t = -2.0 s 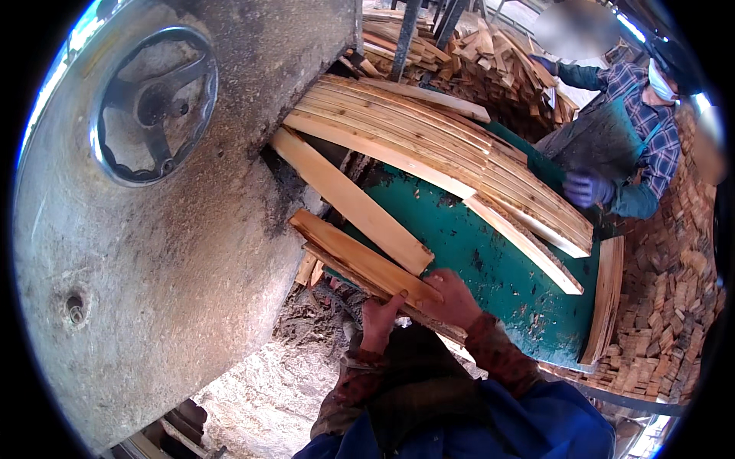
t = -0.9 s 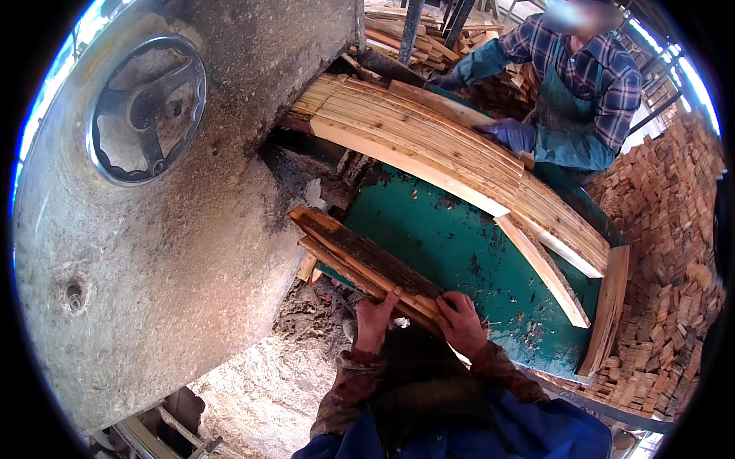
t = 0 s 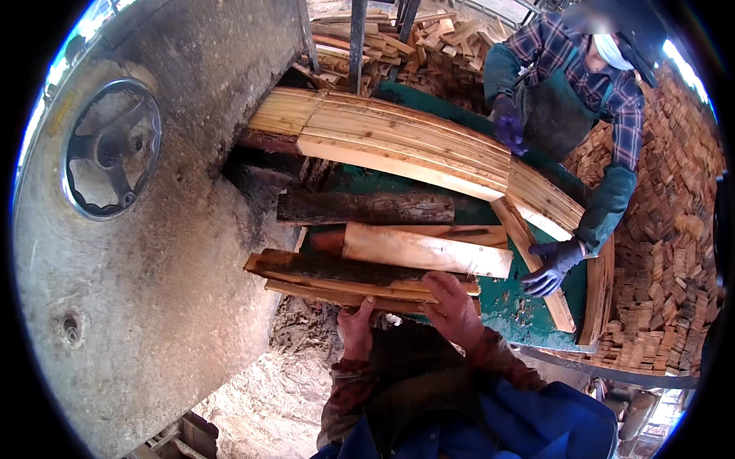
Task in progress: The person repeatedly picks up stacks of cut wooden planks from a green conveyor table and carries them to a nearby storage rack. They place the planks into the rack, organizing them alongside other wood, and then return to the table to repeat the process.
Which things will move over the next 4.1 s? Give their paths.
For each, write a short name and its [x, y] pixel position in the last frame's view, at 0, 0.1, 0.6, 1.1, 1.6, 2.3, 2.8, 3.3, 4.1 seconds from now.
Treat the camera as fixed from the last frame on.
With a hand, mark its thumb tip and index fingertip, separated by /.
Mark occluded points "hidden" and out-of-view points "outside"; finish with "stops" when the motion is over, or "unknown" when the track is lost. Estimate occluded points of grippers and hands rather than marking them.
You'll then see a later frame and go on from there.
pale flat plank: [427, 249] [427, 249] [428, 249] [425, 258] [387, 268] [387, 268] [387, 268] [383, 261] [451, 247]
dark bark slab with orange end: [365, 208] [365, 208] [365, 208] [365, 208] [354, 245] [361, 221] [363, 294] [361, 292] [358, 288]
left hand: [369, 296]/[364, 289] [370, 295]/[364, 288] [374, 292]/[362, 285] [374, 291]/[367, 289] [373, 291]/[363, 288] [367, 294]/[358, 289] [356, 298]/[358, 296] [361, 292]/[355, 290] [351, 291]/[346, 293]
right hand: [427, 307]/[427, 277] [432, 296]/[433, 263] [441, 271]/[443, 227] [440, 273]/[446, 250] [424, 272]/[419, 249] [440, 252]/[445, 242] [413, 322]/[410, 304] [428, 287]/[426, 252] [483, 322]/[500, 296]

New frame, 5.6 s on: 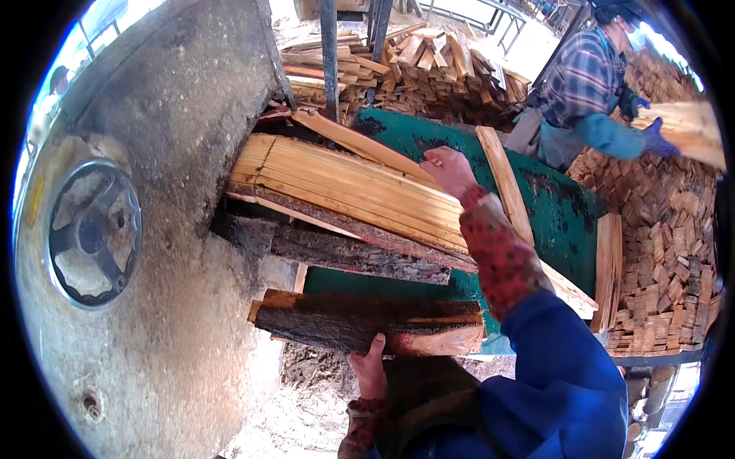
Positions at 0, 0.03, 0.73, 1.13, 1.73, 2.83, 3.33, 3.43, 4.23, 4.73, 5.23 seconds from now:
stack of bark-edged planks: [367, 324] [369, 322] [370, 329] [366, 331] [357, 325] [353, 322] [356, 319] [355, 322] [352, 318] [357, 317] [347, 319]
dark bark slab with orange end: [367, 334] [369, 333] [366, 343] [365, 341] [358, 336] [353, 330] [356, 329] [356, 332] [349, 329] [354, 329] [338, 330]
thin plank with bark back: [367, 148] [369, 146] [357, 143] [366, 141] [349, 306] [335, 300] [341, 301] [341, 307] hidden hidden hidden
dark bark slab: [358, 255] [358, 255] [358, 255] [358, 255] [358, 255] [331, 252] [340, 274] [343, 285] [345, 287] [348, 288] [331, 286]
right hand: [417, 173]/[421, 163] [416, 168]/[419, 158] [401, 171]/[406, 164] [439, 190]/[446, 183] [414, 327]/[409, 305] [366, 273]/[349, 244] [362, 288]/[343, 254] [361, 297]/[347, 266] [390, 310]/[385, 277] stops

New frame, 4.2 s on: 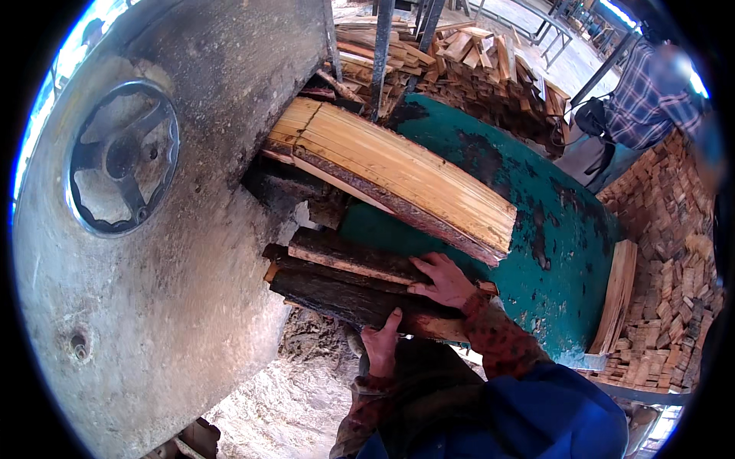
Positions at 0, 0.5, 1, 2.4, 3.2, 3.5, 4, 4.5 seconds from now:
dark bark slab: [373, 259] [375, 261] [358, 257] [367, 256] [366, 255] [363, 260] [361, 262] [374, 257]
bark slab with pale tapered face: hidden hidden hidden hidden hidden [459, 40] [459, 40] [357, 209]
right hand: [412, 290]/[414, 258] [408, 288]/[410, 258] [408, 287]/[410, 257] [409, 286]/[411, 255] [415, 287]/[415, 255] [391, 257]/[391, 230] [349, 246]/[344, 221] [385, 206]/[375, 184]

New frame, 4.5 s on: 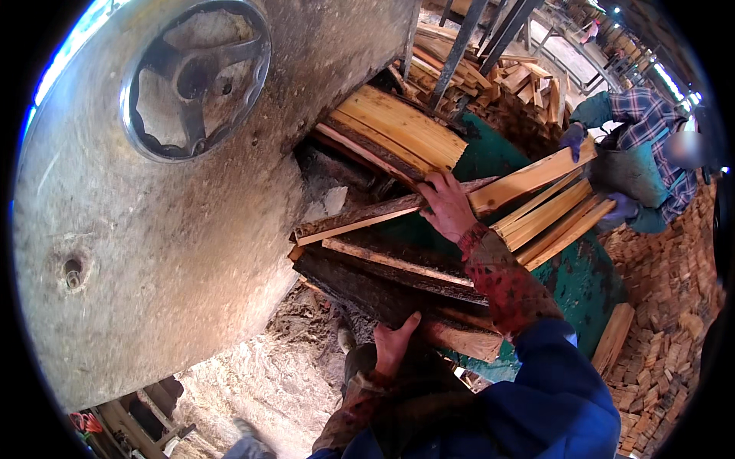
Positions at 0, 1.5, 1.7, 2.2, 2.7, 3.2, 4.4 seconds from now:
stack of bark-edged planks: [396, 293] [388, 290] [386, 291] [387, 291] [391, 288] [393, 286] [404, 279]
bark slab with pale tapered face: [396, 209] [378, 272] [376, 271] [378, 270] [381, 273] [380, 274] [391, 274]
narrow bark strip: hidden [350, 175] [338, 170] [350, 177] [399, 252] [416, 266] [400, 298]
right hand: [424, 213]/[421, 189] [365, 181]/[362, 165] [355, 168]/[352, 158] [396, 199]/[393, 193] [441, 281]/[434, 276] [456, 311]/[462, 294] [421, 332]/[418, 315]

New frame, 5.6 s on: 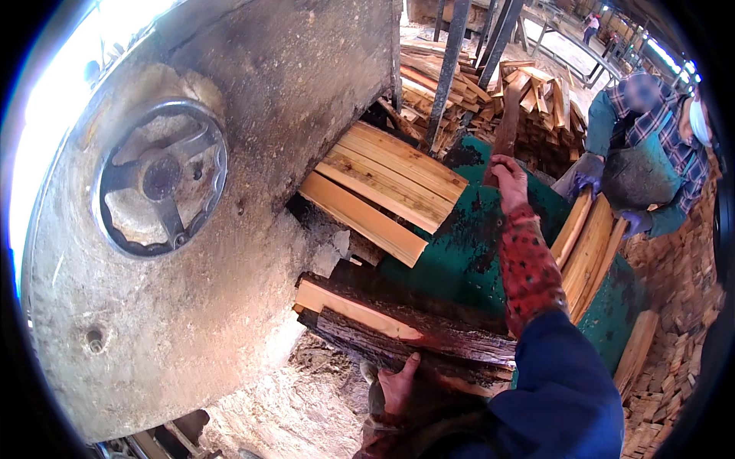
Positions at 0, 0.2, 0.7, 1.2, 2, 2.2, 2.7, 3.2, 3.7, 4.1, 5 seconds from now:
narrow bark strip: [396, 350] [397, 344] [389, 339] [378, 339] hidden hidden hidden hidden hidden hidden hidden
reddish-brown bark strip: [505, 132] [513, 124] [408, 290] [407, 318] [413, 318] [410, 320] [411, 322] [406, 325] [408, 334] [412, 333] [404, 330]
bark slab with pale tip: hidden hidden hidden hidden hidden hidden [460, 161] [408, 289] [407, 303] [414, 305] [406, 301]
orange-tan plank: [363, 218] [363, 218] [363, 218] [363, 218] [363, 218] [363, 218] [363, 218] [363, 218] [441, 247] [458, 258] [415, 276]
right hand: [495, 168]/[493, 160] [520, 215]/[515, 206] [509, 366]/[507, 367] [507, 374]/[502, 376] [488, 185]/[494, 183] [481, 188]/[488, 198] [519, 200]/[521, 192] [491, 342]/[496, 317] [473, 285]/[468, 263] [498, 279]/[489, 261] [471, 305]/[457, 293]

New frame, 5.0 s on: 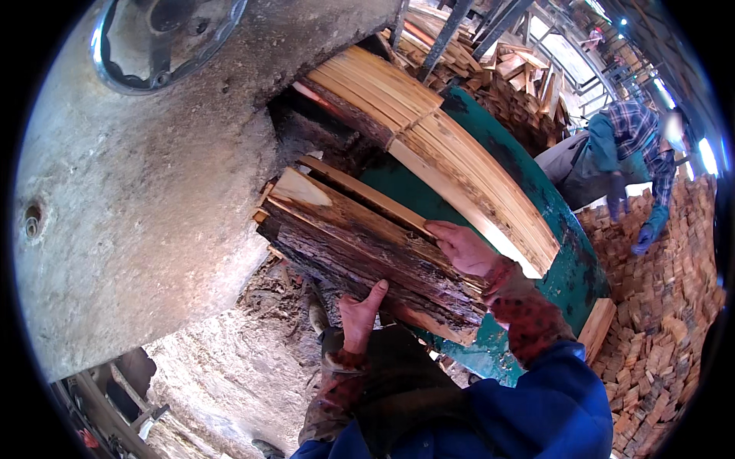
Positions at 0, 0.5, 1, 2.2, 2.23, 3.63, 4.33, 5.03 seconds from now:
orange-tan plank: [385, 207] [355, 204] [370, 205] [361, 201] [360, 201] [386, 199] [411, 211] [430, 220]
red-streaked bark plank: hidden [348, 120] [348, 120] [363, 148] [363, 148] [410, 190] [415, 225] [500, 191]
right hand: [441, 242]/[428, 227] [428, 234]/[418, 222] [424, 225]/[423, 209] [430, 218]/[428, 194] [432, 219]/[430, 195] [461, 214]/[451, 203] [465, 262]/[458, 242] [530, 240]/[532, 222]

